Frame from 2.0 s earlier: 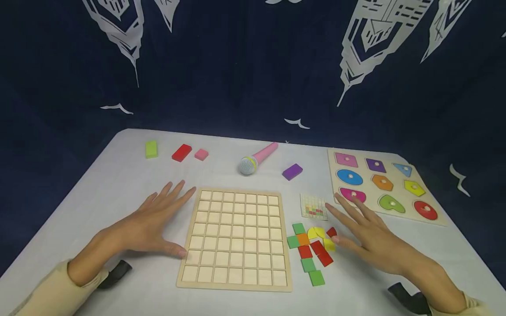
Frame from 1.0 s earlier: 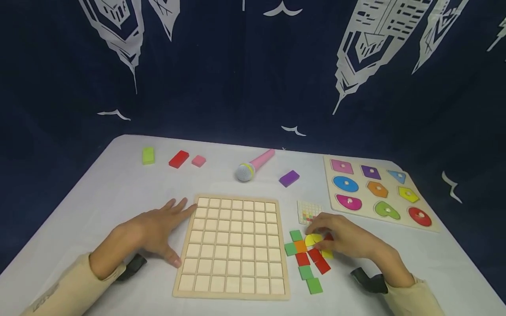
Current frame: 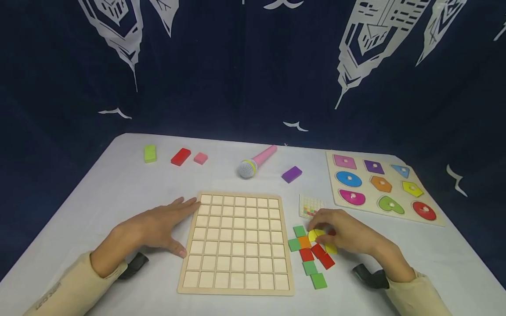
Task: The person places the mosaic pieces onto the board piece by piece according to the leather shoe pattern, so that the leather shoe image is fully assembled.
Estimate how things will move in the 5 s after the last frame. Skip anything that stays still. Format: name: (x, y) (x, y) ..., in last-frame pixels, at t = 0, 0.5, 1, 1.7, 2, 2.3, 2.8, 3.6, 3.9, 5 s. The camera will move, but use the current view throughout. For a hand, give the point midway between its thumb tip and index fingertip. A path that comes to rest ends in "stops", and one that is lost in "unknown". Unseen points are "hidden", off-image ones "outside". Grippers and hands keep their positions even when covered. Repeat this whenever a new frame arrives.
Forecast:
yellow quarter-circle tile: (313, 235) (310, 229) (280, 227) (228, 227) (217, 230) (213, 236) stops
right hand: (317, 238) (316, 232) (287, 230) (237, 228) (226, 231) (221, 238) (222, 242) (304, 230) (323, 236) (319, 228)

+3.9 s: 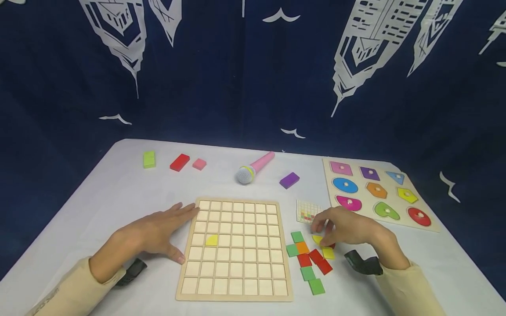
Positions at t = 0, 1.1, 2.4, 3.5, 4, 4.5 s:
yellow quarter-circle tile: (317, 239) (315, 231) (248, 236) (233, 244) (239, 243) (238, 244)
right hand: (320, 240) (316, 233) (256, 232) (240, 246) (253, 256) (303, 248)

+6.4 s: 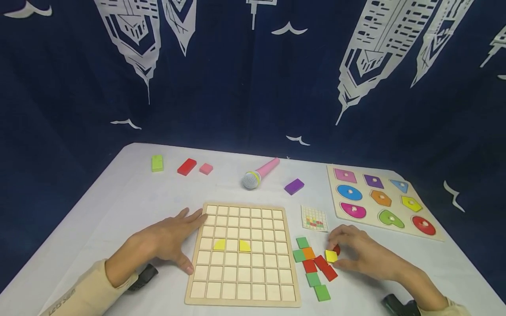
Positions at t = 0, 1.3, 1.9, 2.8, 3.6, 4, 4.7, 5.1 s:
yellow square tile: (331, 256) (256, 249) (232, 258) stops
right hand: (334, 261) (261, 253) (238, 262) (237, 264) (262, 258) (300, 245) (314, 255) (315, 256)

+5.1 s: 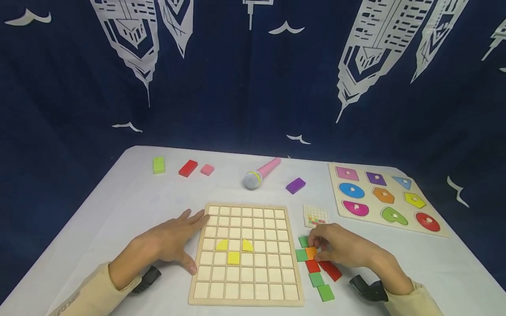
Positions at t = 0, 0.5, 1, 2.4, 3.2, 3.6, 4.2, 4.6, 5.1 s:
orange square tile: (311, 253) (312, 254) (304, 250) (222, 255) stops
right hand: (317, 255) (317, 255) (311, 249) (230, 249) (230, 256) (230, 261) (237, 262) (283, 249) (310, 244)

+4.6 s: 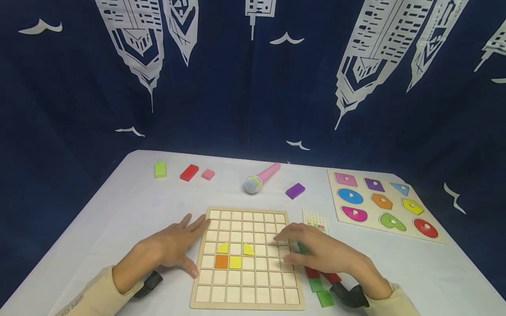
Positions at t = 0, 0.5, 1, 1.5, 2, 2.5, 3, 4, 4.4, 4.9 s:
green square tile: (304, 248) (304, 248) (304, 246) (301, 245) (289, 246) (243, 263) (222, 276) stops
left hand: (209, 249) (212, 246) (211, 237) stops
right hand: (283, 252) (309, 248) (311, 249) (307, 246) (294, 251) (250, 268) (229, 281) (233, 289) (254, 280) (299, 269)

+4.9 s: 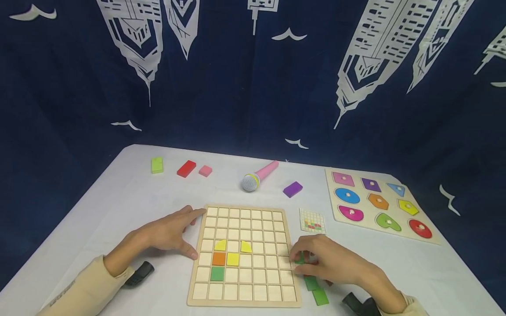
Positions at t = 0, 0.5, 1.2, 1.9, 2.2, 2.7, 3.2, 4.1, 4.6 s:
red square tile: (320, 266) (320, 266) (320, 267) (281, 257) (248, 268) (231, 274) stops
right hand: (296, 268) (317, 266) (323, 269) (287, 257) (256, 264) (240, 271) (239, 274) (270, 289) (319, 277)

